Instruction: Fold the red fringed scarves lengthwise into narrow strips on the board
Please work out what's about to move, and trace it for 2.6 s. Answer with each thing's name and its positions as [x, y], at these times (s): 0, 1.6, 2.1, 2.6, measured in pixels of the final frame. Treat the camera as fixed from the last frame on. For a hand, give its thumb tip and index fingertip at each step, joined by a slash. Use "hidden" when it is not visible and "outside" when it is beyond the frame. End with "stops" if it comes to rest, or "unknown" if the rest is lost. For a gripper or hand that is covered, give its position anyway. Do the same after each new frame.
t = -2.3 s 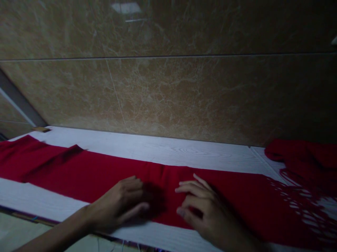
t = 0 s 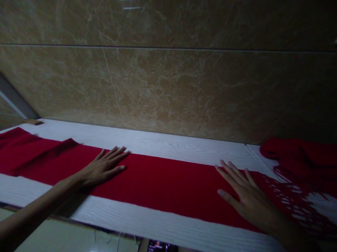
red fringed scarf: [150, 181] [154, 182] [140, 178] [139, 179]
left hand: [126, 167]/[129, 152] [143, 162]/[149, 149] unknown
right hand: [215, 191]/[213, 170] [257, 185]/[245, 164] [227, 197]/[225, 175] [231, 193]/[226, 174]

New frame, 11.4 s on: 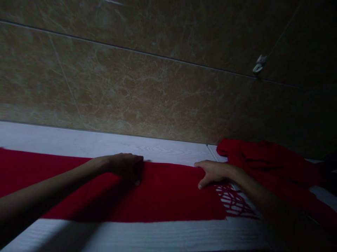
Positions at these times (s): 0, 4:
red fringed scarf: [103, 191] [108, 168]
right hand: [201, 190]/[195, 176] [218, 181]/[208, 175]

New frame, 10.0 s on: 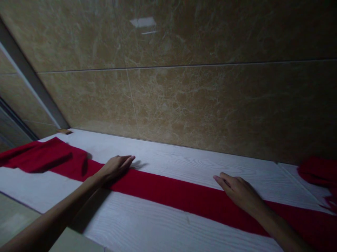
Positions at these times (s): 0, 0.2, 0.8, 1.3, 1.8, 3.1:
red fringed scarf: [161, 190] [162, 190] [158, 190] [166, 199] stops
left hand: [134, 158]/[126, 168] [135, 158]/[127, 169] [126, 175]/[129, 160] [155, 181]/[158, 166] [167, 194]/[167, 174] unknown
right hand: [215, 177]/[220, 187] [215, 176]/[220, 186] [198, 206]/[195, 184] [200, 203]/[197, 182] [209, 208]/[204, 187] [247, 204]/[240, 184]

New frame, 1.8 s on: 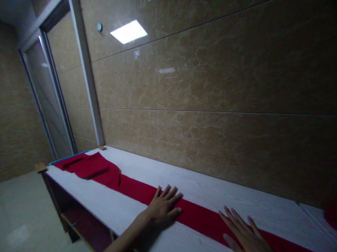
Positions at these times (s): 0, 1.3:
right hand: [220, 235]/[216, 214] [256, 234]/[251, 215]

